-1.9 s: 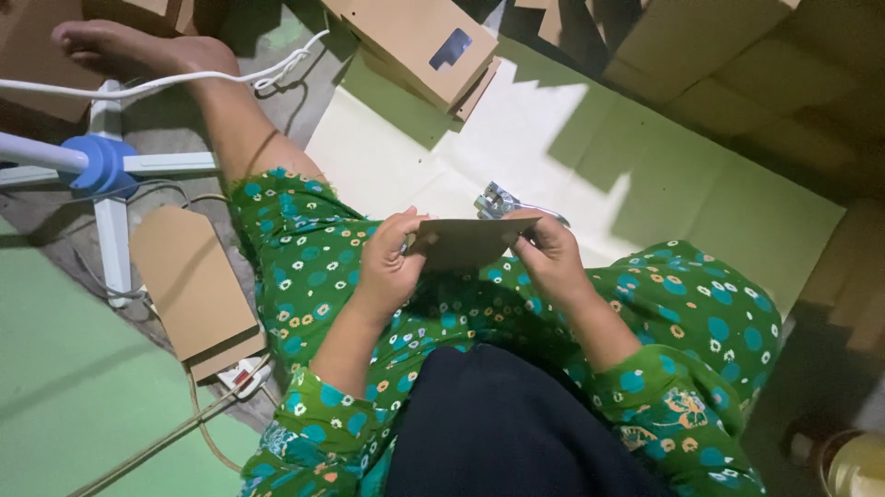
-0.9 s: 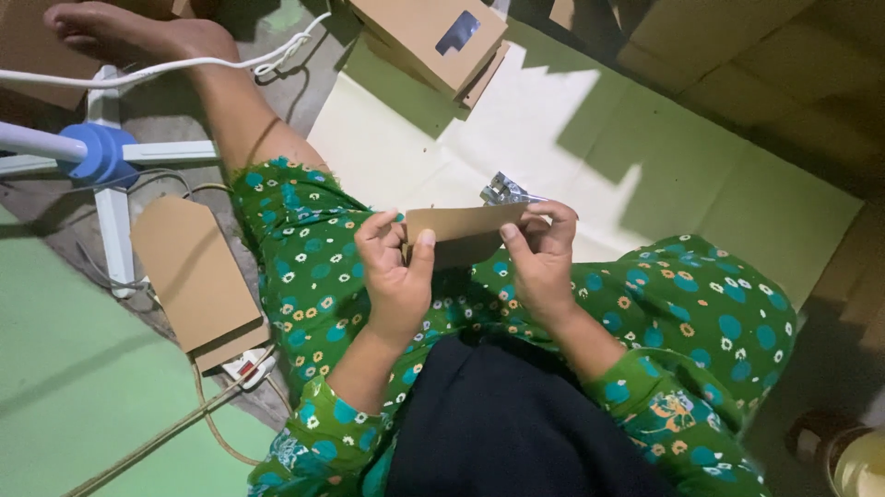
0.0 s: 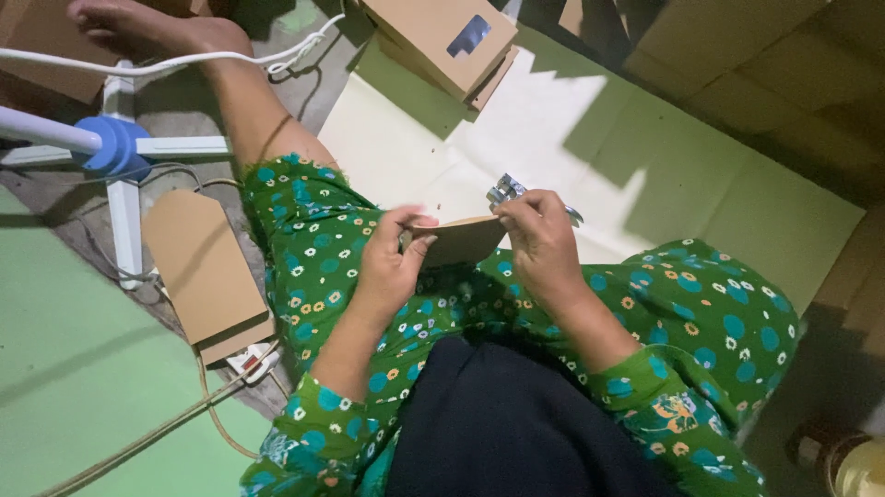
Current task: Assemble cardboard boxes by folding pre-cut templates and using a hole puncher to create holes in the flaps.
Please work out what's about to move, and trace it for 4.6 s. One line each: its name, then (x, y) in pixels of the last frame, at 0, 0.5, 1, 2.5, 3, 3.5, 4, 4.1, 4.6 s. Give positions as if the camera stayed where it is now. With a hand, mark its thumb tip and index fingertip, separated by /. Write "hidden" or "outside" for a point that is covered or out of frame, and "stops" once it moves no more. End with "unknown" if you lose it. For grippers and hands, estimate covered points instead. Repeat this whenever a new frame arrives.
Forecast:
brown cardboard window box: (456, 242) (499, 186) (509, 282) (498, 298) (496, 302) (493, 314) (494, 322) stops
left hand: (434, 237)/(423, 211) (472, 215)/(438, 164) (475, 227)/(486, 210) (473, 239)/(470, 253) (475, 251)/(470, 257) (470, 250)/(487, 238) (458, 263)/(488, 251) (451, 265)/(487, 256) (467, 274)/(488, 261)
right hand: (504, 214)/(495, 212) (518, 221)/(527, 193) (553, 213)/(552, 187) (527, 249)/(523, 236) (523, 252)/(512, 242) (528, 254)/(515, 236) (524, 271)/(508, 252) (526, 280)/(507, 253) (525, 272)/(510, 243)

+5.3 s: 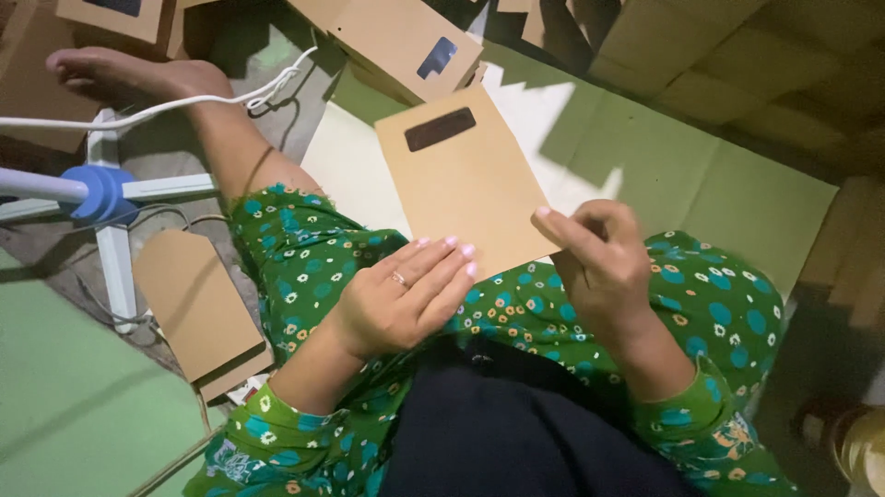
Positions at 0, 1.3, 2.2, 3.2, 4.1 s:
brown cardboard window box: (463, 182) (362, 110) (366, 105) (404, 111) (410, 106)
left hand: (467, 289)/(482, 271) (407, 179)/(400, 170) (441, 170)/(427, 156) (467, 179)/(463, 175) (471, 180)/(457, 164)
right hand: (553, 234)/(539, 217) (499, 255)/(524, 220) (489, 263)/(481, 235) (490, 262)/(484, 235) (492, 256)/(492, 239)

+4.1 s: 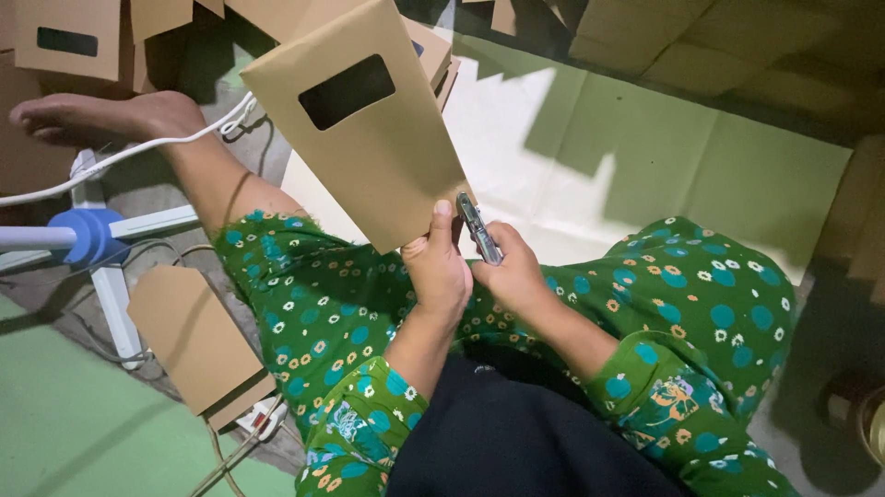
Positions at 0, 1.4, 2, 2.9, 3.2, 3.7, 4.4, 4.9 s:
brown cardboard window box: (366, 127) (415, 123) (468, 104) (464, 106) (467, 98) (374, 38) (356, 28) (356, 28)
metal hole puncher: (477, 228) (508, 213) (487, 235) (488, 233) (487, 232) (513, 194) (529, 185) (545, 188)
left hand: (441, 197)/(425, 182) (416, 204)/(414, 204) (461, 191)/(457, 193) (457, 189)/(451, 184) (450, 127)/(423, 114) (348, 61)/(337, 51) outside outside
right hand: (476, 269)/(475, 251) (516, 265)/(513, 201) (491, 271)/(490, 226) (491, 274)/(483, 237) (486, 269)/(483, 245) (543, 232)/(523, 181) (524, 211)/(539, 165) (567, 171)/(574, 143)

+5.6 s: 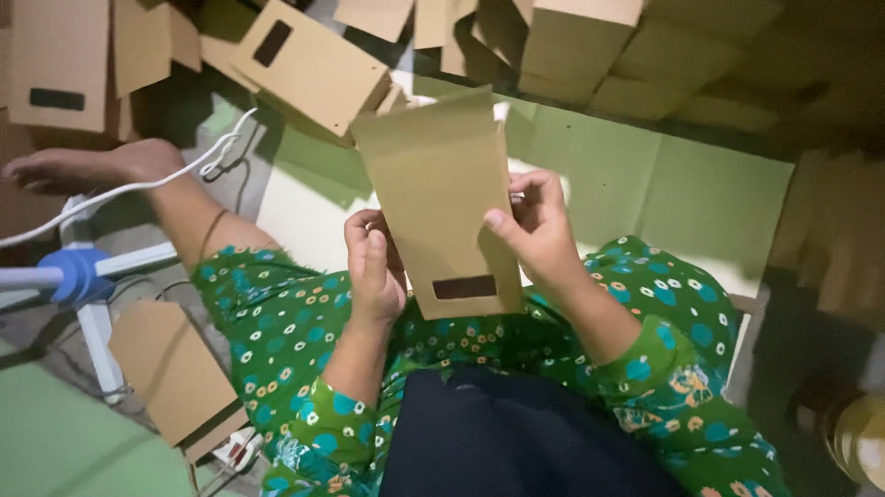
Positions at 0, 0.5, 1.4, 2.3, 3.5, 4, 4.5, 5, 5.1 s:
brown cardboard window box: (442, 207) (388, 225) (420, 261) (416, 334) (440, 365) (431, 382) (411, 378) (349, 196) (329, 177)
left hand: (382, 237)/(377, 221) (390, 259)/(354, 223) (375, 288)/(366, 270) (392, 318)/(384, 302) (408, 314)/(422, 305) (402, 330)/(413, 314) (379, 344)/(406, 320) (384, 248)/(391, 226) (364, 226)/(362, 207)
right hand: (492, 215)/(521, 192) (426, 298)/(431, 268) (480, 246)/(487, 248) (454, 290)/(439, 268) (473, 292)/(452, 275) (474, 326)/(444, 309) (471, 314)/(449, 291) (381, 278)/(376, 275) (403, 247)/(400, 243)

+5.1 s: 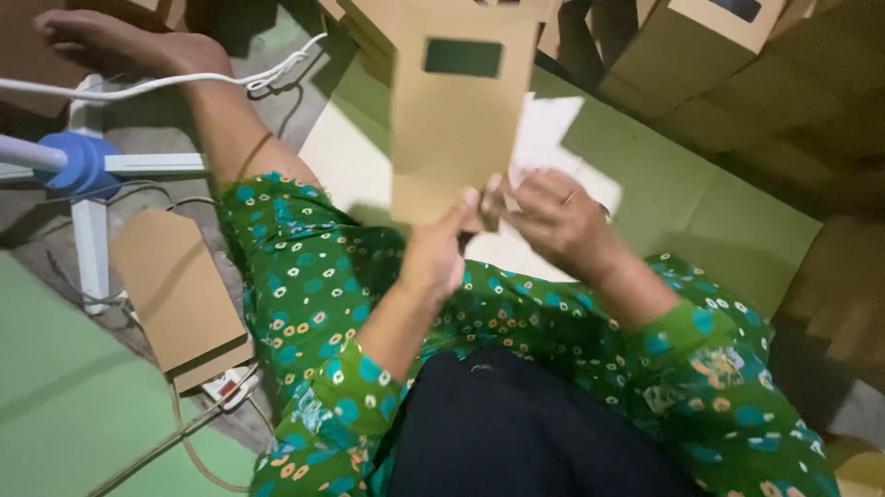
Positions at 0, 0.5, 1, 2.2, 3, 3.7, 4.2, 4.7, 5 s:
brown cardboard window box: (456, 117) (400, 112) (397, 73) (443, 77) (447, 86) (455, 100) (520, 95) (535, 88) (525, 83)
metal hole puncher: (559, 194) (551, 193) (507, 207) (529, 212) (528, 205) (544, 207) (526, 225) stops
left hand: (467, 179)/(458, 160) (441, 173)/(428, 159) (473, 159)/(453, 138) (508, 170)/(498, 161) (477, 184)/(466, 175) (452, 195)/(445, 184) (499, 187)/(494, 184) (515, 179)/(497, 153) (506, 183)/(497, 152)
right hand: (514, 209)/(509, 204) (566, 224)/(564, 205) (495, 251)/(497, 217) (516, 250)/(522, 210) (511, 242)/(525, 201) (543, 248)/(534, 212) (523, 260)/(528, 218) stops

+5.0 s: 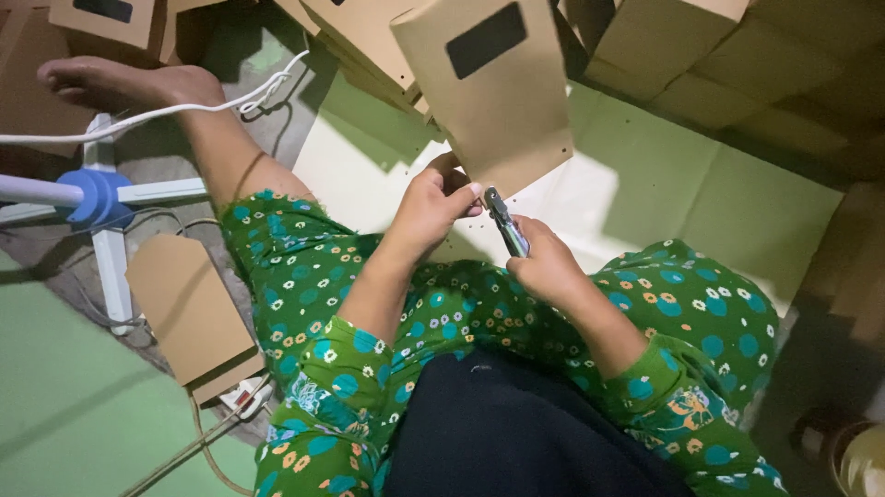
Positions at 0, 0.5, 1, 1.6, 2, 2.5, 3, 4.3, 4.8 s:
brown cardboard window box: (491, 86) (507, 91) (483, 103) (532, 51) (412, 0) outside stops
brown cardboard window box: (708, 8) (708, 8) (708, 8) (708, 8) (708, 8) (708, 8) outside (467, 188) (521, 222)
metal hole puncher: (505, 224) (507, 226) (499, 233) (518, 203) (539, 176) (551, 175) (586, 188) stops
left hand: (481, 185)/(473, 156) (484, 188)/(474, 160) (482, 143)/(437, 131) (511, 69)/(470, 37) outside/(327, 12) outside outside (448, 215)/(425, 173) (462, 238)/(449, 218)
right hand: (512, 265)/(509, 220) (512, 266)/(511, 222) (492, 266)/(496, 234) (523, 236)/(526, 189) (561, 211)/(561, 164) (543, 197)/(560, 161) (696, 88)/(752, 44) (515, 262)/(532, 224) (576, 227)/(592, 217)

